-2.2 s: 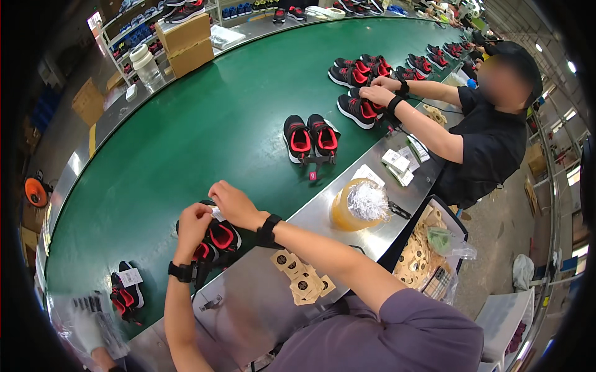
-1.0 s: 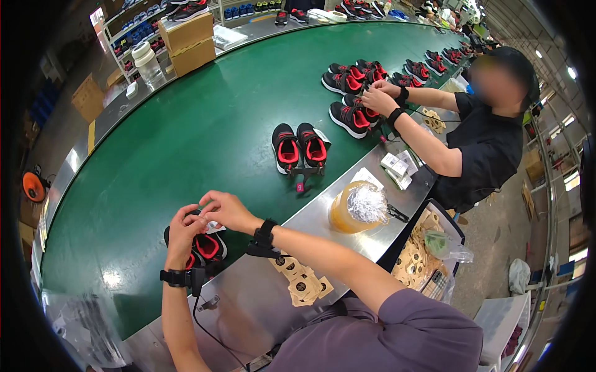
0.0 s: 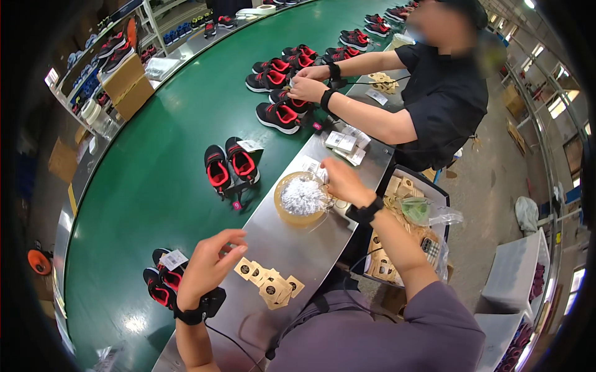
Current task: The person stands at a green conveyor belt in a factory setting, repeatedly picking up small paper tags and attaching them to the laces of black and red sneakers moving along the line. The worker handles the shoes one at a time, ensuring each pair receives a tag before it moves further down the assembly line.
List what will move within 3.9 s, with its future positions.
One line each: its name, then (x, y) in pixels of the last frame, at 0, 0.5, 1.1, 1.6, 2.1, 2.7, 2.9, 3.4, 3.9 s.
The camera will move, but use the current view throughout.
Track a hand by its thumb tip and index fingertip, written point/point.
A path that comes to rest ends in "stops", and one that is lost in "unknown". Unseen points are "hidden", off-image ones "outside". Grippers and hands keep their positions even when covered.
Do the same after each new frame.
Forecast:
banded stack of white tags: (317, 171) (325, 155) (279, 250) (284, 257) (289, 260) (290, 260) (288, 262) (291, 262) (288, 274)
left hand: (241, 249)/(244, 235) (282, 168)/(279, 150) (268, 227)/(281, 220) (277, 240)/(287, 231) (284, 245)/(295, 237) (276, 242)/(292, 237) (276, 245)/(290, 239) (275, 246)/(288, 241) (268, 257)/(293, 243)
right hand: (324, 185)/(325, 166) (328, 169)/(339, 152) (304, 271)/(296, 248) (309, 277)/(301, 256) (314, 276)/(306, 259) (311, 264)/(304, 255) (310, 272)/(304, 261) (317, 270)/(314, 263) (349, 224)/(346, 220)

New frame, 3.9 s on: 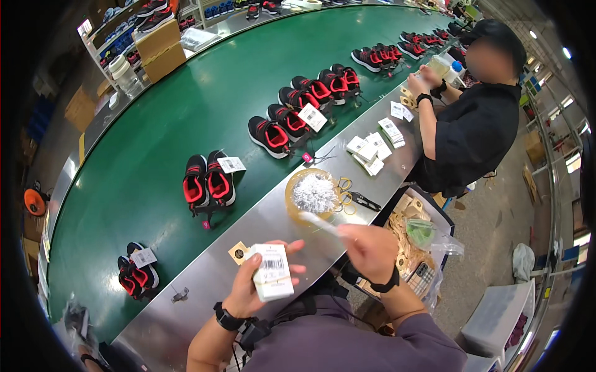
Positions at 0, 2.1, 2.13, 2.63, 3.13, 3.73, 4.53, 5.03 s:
white barcode tag: (319, 223) hidden hidden (352, 184) (300, 258) (245, 278) (264, 262) (281, 253)
white barcode tag: hidden (220, 291) (220, 291) (247, 270) stops
left hand: (256, 250)/(284, 241) (216, 299)/(212, 291) (213, 300)/(209, 291) (312, 260)/(304, 252) (297, 262)/(297, 253) (234, 276)/(234, 268) (259, 260)/(252, 254) (279, 258)/(275, 254)
right hand: (345, 236)/(342, 231) (333, 225)/(327, 222) (335, 224)/(329, 221) (374, 192)/(371, 188) (346, 245)/(339, 244) (260, 232)/(262, 221) (277, 252)/(263, 246) (285, 246)/(279, 238)

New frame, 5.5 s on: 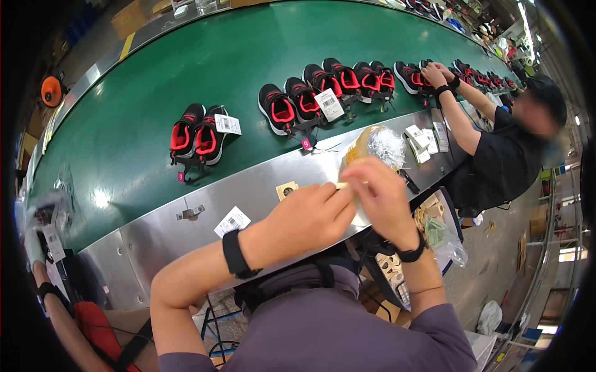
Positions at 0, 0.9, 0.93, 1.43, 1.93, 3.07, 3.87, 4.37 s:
white barcode tag: (343, 186) (372, 89) (370, 89) (358, 80) (346, 71) (339, 64) (335, 73) (335, 73)
left hand: (342, 216)/(338, 204) (337, 76)/(337, 77) (337, 76)/(336, 77) (337, 72)/(337, 72) (336, 70)/(336, 71) (345, 59)/(337, 55) (346, 60)/(336, 52) (409, 133)/(433, 107)
right hand: (354, 173)/(353, 167) (366, 68)/(360, 69) (362, 66)/(357, 66) (346, 71)/(343, 71) (344, 72)/(342, 71) (350, 54)/(346, 54) (356, 53)/(356, 51) (462, 157)/(459, 151)

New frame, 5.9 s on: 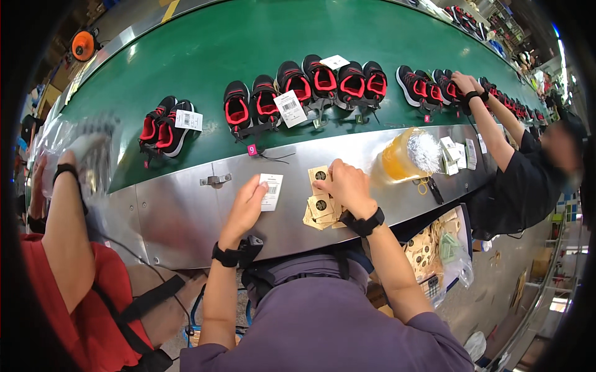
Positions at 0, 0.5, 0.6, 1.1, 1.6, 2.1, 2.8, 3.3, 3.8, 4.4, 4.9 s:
white barcode tag: (270, 192) (336, 201) (338, 196) (357, 193) (374, 174) (389, 136) (382, 102) hidden hidden (369, 86) (360, 89)
left hand: (266, 185)/(269, 184) (331, 198)/(329, 194) (333, 188)/(330, 181) (352, 187)/(348, 179) (368, 190)/(375, 183) (395, 152)/(391, 139) (367, 76)/(369, 75) (361, 77)/(364, 80) (358, 73)/(357, 73) (359, 65)/(360, 65) (360, 71)/(356, 64)
right hand: (320, 181)/(334, 175) (346, 184)/(342, 187) (355, 179)/(347, 176) (370, 188)/(377, 174) (381, 178)/(375, 167) (393, 124)/(391, 123) (388, 89)/(388, 84) (378, 83)/(375, 84) (363, 77)/(365, 75) (380, 68)/(375, 65) (370, 68)/(368, 65)

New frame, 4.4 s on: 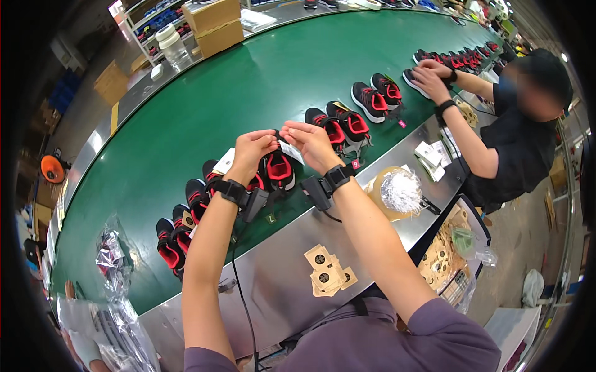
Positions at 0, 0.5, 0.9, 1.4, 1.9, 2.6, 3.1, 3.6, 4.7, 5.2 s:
white barcode tag: (292, 152) (284, 160) (278, 164) (272, 168) (268, 164) stops
left hand: (270, 135)/(273, 132) (273, 142)/(269, 133) (263, 149)/(259, 139) (258, 153)/(253, 142) (262, 187)/(264, 181) (301, 305)/(287, 274) (303, 325)/(289, 278) unknown
right hand: (292, 127)/(286, 124) (281, 134)/(280, 127) (268, 142)/(270, 130) (264, 147)/(268, 137) (349, 253)/(352, 247) (364, 259)/(372, 261) (366, 262)/(372, 263) (368, 261)/(374, 263) (370, 257)/(375, 258) (370, 254)/(375, 255)

